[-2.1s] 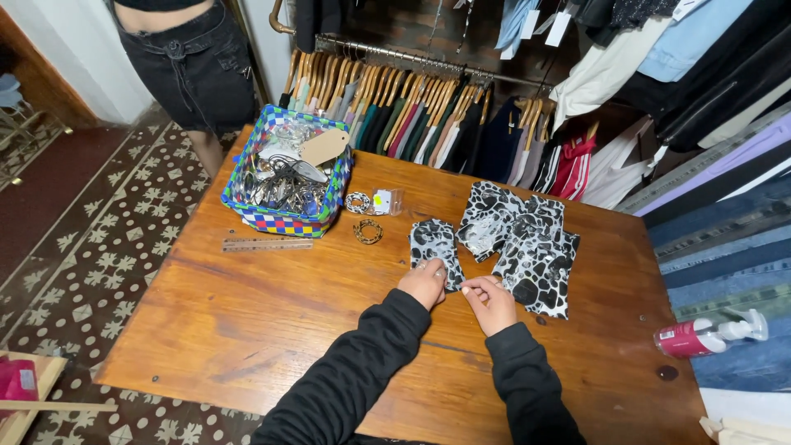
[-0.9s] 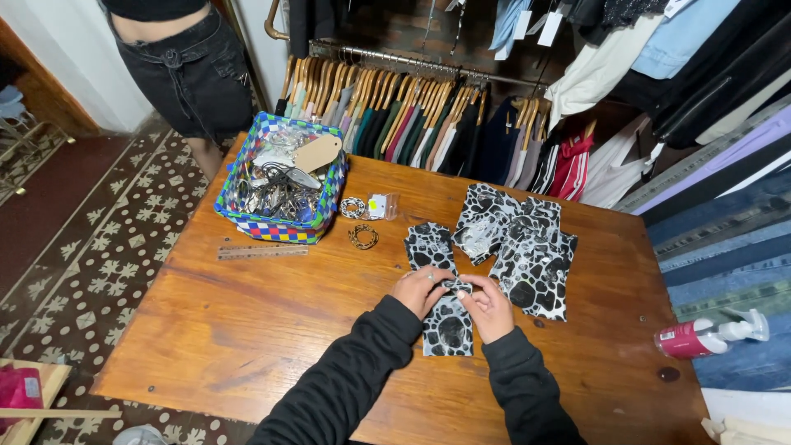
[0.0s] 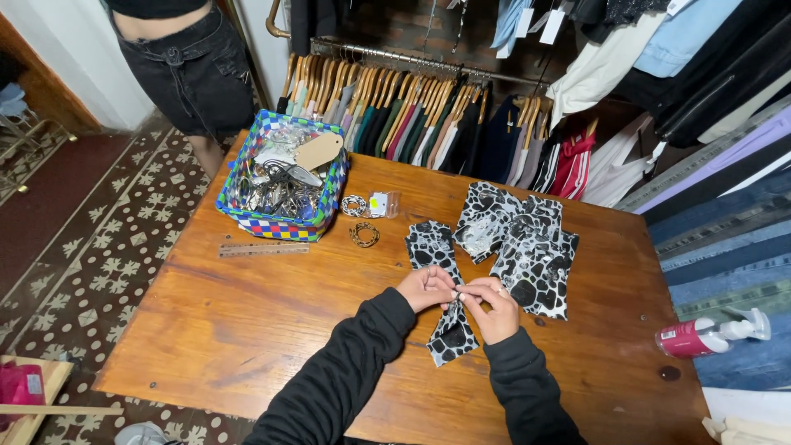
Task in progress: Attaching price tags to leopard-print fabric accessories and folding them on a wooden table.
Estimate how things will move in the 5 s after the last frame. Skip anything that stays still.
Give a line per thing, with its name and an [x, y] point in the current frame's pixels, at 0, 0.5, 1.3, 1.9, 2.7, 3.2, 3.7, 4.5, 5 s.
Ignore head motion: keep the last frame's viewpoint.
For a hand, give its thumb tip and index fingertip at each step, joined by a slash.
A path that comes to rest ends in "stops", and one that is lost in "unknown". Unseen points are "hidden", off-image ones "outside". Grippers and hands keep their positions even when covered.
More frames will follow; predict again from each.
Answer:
black and white patterned plastic bag: [452, 331] [447, 326] [456, 331] [451, 320] [443, 349] [464, 295] [460, 294] [437, 280] [435, 283]
brown beaded bracelet: [363, 234] [363, 234] [363, 234] [363, 234] [363, 234] [363, 234] [363, 234] [457, 209] [453, 276]
left hand: [455, 298]/[455, 285] [452, 293]/[450, 277] [455, 292]/[457, 277] [449, 283]/[449, 269] [455, 296]/[457, 287] [465, 306]/[456, 268] [460, 316]/[459, 261] [450, 295]/[431, 251] [448, 297]/[434, 251]
right hand: [461, 293]/[458, 288] [460, 295]/[458, 292] [462, 293]/[460, 289] [464, 297]/[459, 296] [444, 327]/[458, 322] [477, 297]/[502, 318] [481, 256]/[474, 247] [463, 217]/[466, 192] [462, 277]/[465, 260]

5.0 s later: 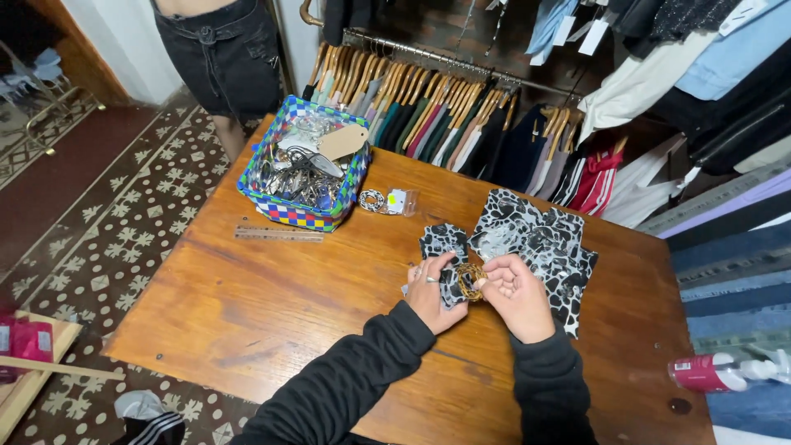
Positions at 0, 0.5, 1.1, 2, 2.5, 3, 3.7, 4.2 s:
black and white patterned plastic bag: [451, 287] [451, 289] [457, 303] [459, 336] [454, 330] [475, 315] [496, 311] [534, 285]
brown beaded bracelet: [471, 282] [471, 286] [468, 297] [472, 302] hidden hidden hidden hidden
left hand: [463, 302]/[454, 255] [464, 293]/[461, 254] [476, 320]/[470, 263] [467, 293]/[467, 281] [464, 289]/[456, 286] [465, 292]/[455, 289] [485, 324]/[479, 294] [450, 298]/[447, 284]
right hand: [480, 283]/[485, 266] [482, 283]/[480, 268] [476, 294]/[470, 280] [487, 296]/[478, 285] [478, 309]/[477, 293] [497, 309]/[504, 301] [497, 306]/[516, 254] [549, 271]/[575, 238]

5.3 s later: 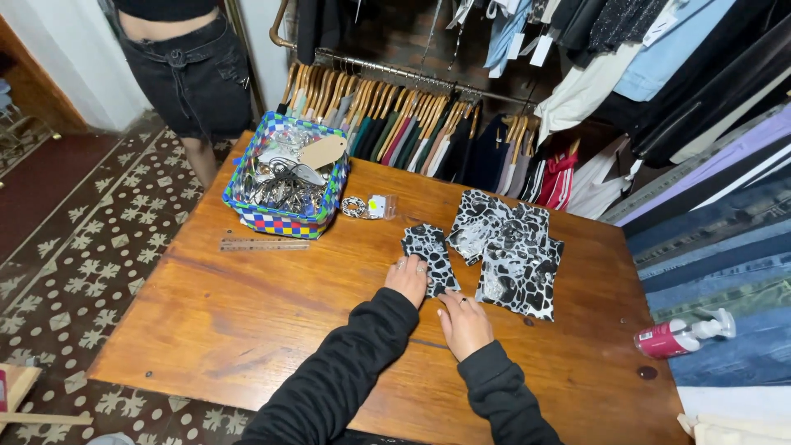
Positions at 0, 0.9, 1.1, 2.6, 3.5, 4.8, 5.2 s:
black and white patterned plastic bag: [433, 258] [450, 311] [451, 331] [422, 329] [401, 275] [408, 285] [409, 283]
small clear jewelry packet with yellow sticker: [381, 206] [381, 206] [381, 206] [381, 206] [372, 206] [439, 258] [441, 269]
left hand: [428, 273]/[422, 268] [431, 312]/[440, 303] [439, 323]/[445, 314] [440, 292]/[439, 269] [437, 310]/[424, 255] [446, 311]/[420, 250] [443, 307]/[423, 254]
right hand: [439, 310]/[438, 296] [457, 296]/[487, 266] [461, 296]/[483, 265] [439, 313]/[449, 310] [382, 209]/[377, 209] [448, 264]/[461, 264] [449, 280]/[464, 283]

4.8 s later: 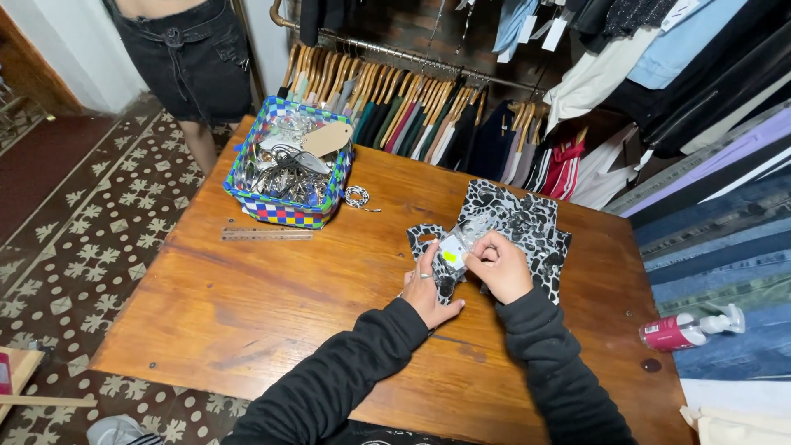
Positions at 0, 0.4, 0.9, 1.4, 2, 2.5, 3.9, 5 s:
black and white patterned plastic bag: [444, 282] [444, 282] [437, 323] [433, 333] [436, 334] [439, 333] [471, 337] [472, 337]
small clear jewelry packet with yellow sticker: [456, 248] [457, 260] [466, 281] [463, 305] [460, 317] [464, 310] [491, 307] [470, 306]
left hand: [462, 302]/[436, 240] [458, 298]/[438, 244] [446, 282]/[447, 255] [456, 290]/[457, 267] [460, 300]/[458, 281] [449, 315]/[447, 296] [489, 301]/[481, 275] [464, 282]/[466, 283]
right hand: [465, 255]/[477, 255] [465, 271]/[480, 274] [465, 291]/[467, 260] [465, 301]/[462, 289] [459, 306]/[465, 299] [470, 303]/[466, 295] [501, 294]/[505, 274] [490, 293]/[494, 287]

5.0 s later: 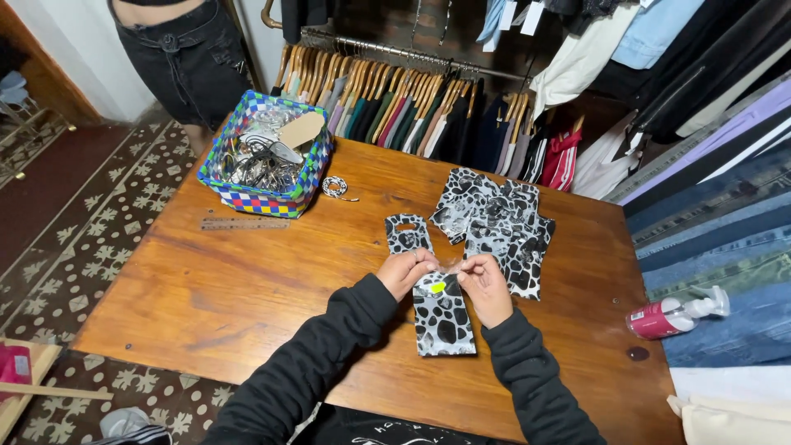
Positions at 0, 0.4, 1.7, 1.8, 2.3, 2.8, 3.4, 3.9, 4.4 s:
black and white patterned plastic bag: [442, 316] [399, 305] [392, 284] [393, 284] [397, 290] [397, 299] [394, 278] [401, 277] [380, 272]
small clear jewelry packet with yellow sticker: [439, 284] [420, 292] [434, 286] [434, 286] [437, 295] [426, 304] [419, 292] [424, 299] hidden
left hand: [435, 261]/[439, 263] [428, 270]/[418, 251] [417, 297]/[421, 279] [416, 297]/[420, 281] [416, 295]/[421, 285] [421, 297]/[426, 293] [419, 277]/[417, 268] [409, 299]/[406, 284] [415, 305]/[410, 288]
right hand: [459, 272]/[464, 266] [442, 284]/[431, 275] [439, 282]/[444, 266] [441, 283]/[445, 267] [450, 274]/[444, 272] [431, 279]/[431, 265] [437, 288]/[439, 277] [449, 281]/[444, 283] [450, 290]/[444, 293]

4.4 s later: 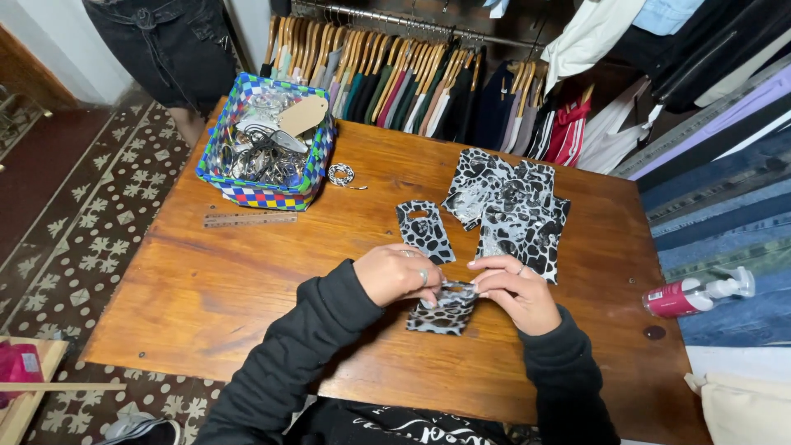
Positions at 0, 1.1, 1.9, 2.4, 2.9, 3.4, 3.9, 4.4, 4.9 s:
black and white patterned plastic bag: [442, 308] [495, 252] [498, 258] stops
black and white patterned plastic bag: [424, 232] [428, 237] [430, 268] [424, 275] [422, 279] [417, 286] [423, 285] [426, 282] [427, 275]
black and white beaded bracelet: [341, 174] [341, 174] [351, 181] [445, 220] [443, 228] [444, 238] [446, 257] [454, 247] hidden
left hand: [440, 302]/[432, 283] [413, 225]/[408, 203] [354, 189]/[353, 183] [433, 226]/[435, 209] [426, 238]/[417, 234] [433, 250]/[420, 242] [448, 248]/[435, 246] [439, 247]/[426, 242] [446, 248]/[435, 239]
right hand: [477, 286]/[471, 289] [509, 217]/[513, 199] [431, 241]/[425, 226] [457, 224]/[460, 209] [453, 228]/[456, 210] [456, 237]/[456, 220] [449, 251]/[442, 237] [457, 243]/[448, 230] [451, 245]/[445, 243]

